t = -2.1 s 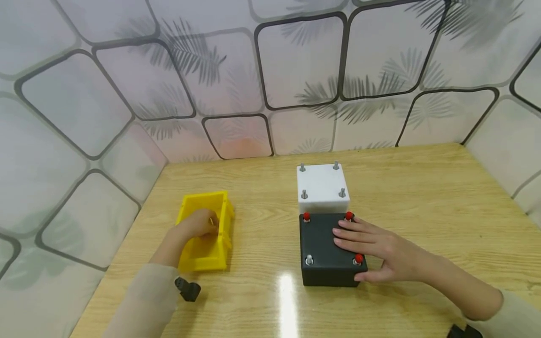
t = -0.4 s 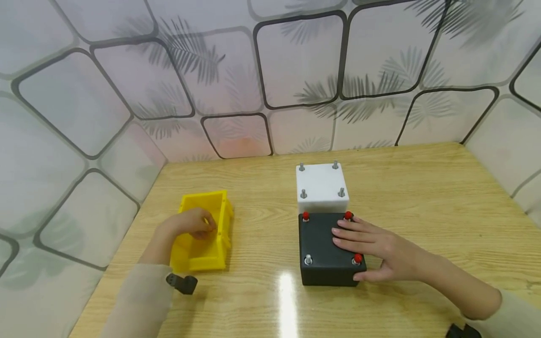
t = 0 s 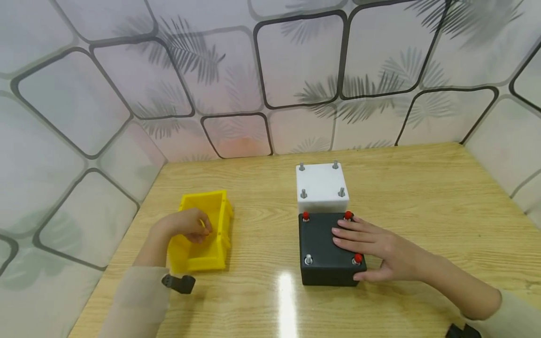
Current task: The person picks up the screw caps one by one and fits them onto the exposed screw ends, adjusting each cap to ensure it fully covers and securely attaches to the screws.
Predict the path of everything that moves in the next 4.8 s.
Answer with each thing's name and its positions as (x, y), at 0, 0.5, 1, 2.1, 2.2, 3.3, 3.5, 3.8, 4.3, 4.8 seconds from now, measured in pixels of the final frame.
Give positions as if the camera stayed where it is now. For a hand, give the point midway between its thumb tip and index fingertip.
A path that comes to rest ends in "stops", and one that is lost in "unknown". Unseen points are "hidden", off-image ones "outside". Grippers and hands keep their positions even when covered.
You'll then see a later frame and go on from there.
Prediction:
red screw cap: hidden hidden hidden hidden hidden hidden hidden (270, 234) (282, 243) (295, 248)
left hand: (209, 233) (209, 231) (211, 228) (229, 221) (231, 221) (253, 228) (260, 231) (269, 236) (281, 244) (294, 249)

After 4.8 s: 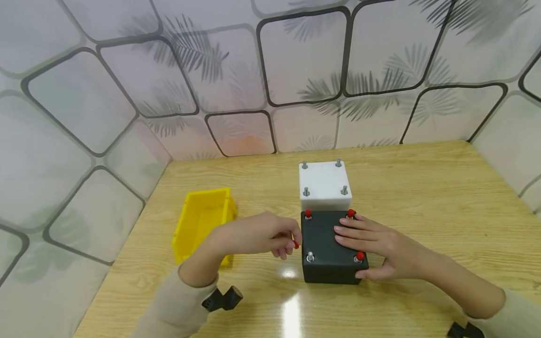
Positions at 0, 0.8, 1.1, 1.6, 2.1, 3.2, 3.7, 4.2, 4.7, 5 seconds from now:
red screw cap: (296, 245) (311, 251) (311, 252) hidden hidden (310, 255) stops
left hand: (295, 246) (311, 254) (312, 254) (312, 256) (313, 256) (303, 249) (289, 241) (272, 234) (258, 230) (248, 227)

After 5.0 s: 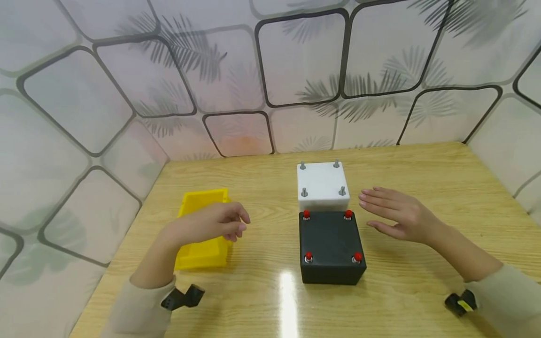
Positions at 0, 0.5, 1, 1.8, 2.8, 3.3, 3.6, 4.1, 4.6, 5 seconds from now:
left hand: (247, 228) (233, 225) (224, 222) (215, 221) (212, 218) (214, 217) (218, 216) (223, 212) (224, 214) (226, 220)
right hand: (363, 216) (358, 201) (355, 193) (341, 195) (335, 196) stops

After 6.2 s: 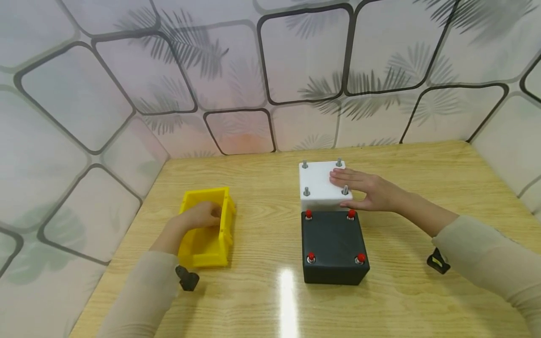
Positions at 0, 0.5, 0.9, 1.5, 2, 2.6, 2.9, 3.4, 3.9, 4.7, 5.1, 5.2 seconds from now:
red screw cap: hidden hidden hidden hidden hidden hidden hidden (209, 214) (213, 205) (230, 197) (244, 193) (246, 191)
left hand: (224, 220) (222, 224) (222, 226) (221, 223) (219, 224) (214, 221) (212, 218) (208, 213) (211, 204) (229, 196) (241, 192) (245, 190)

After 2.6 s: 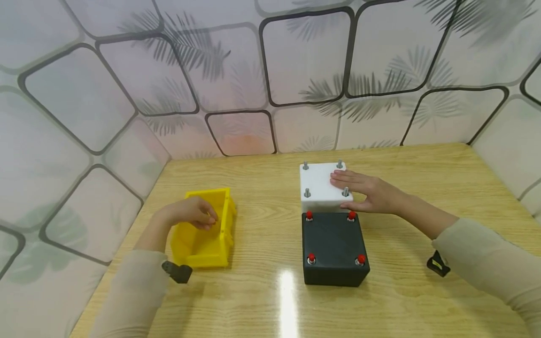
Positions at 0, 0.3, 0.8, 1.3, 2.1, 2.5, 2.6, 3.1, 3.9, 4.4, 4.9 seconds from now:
red screw cap: hidden hidden (210, 214) (215, 206) (231, 198) (245, 194) (247, 192) (264, 181) (283, 172) (297, 169) (306, 167)
left hand: (215, 221) (213, 219) (209, 214) (213, 204) (230, 196) (242, 193) (246, 191) (262, 180) (281, 172) (295, 166) (306, 163)

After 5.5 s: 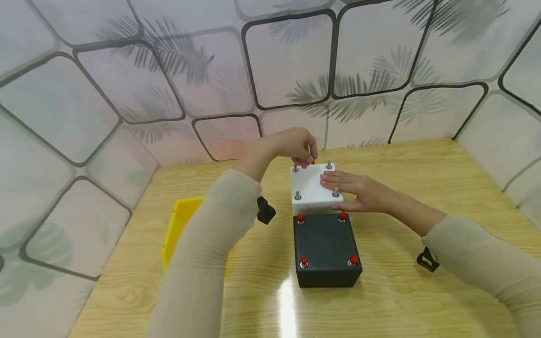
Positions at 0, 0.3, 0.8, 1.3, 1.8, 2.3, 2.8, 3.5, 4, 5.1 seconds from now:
red screw cap: (313, 161) (325, 159) (328, 161) stops
left hand: (314, 160) (325, 155) (330, 159) (332, 159) (331, 163) (325, 162) (320, 158) (295, 163) (279, 172) (233, 189)

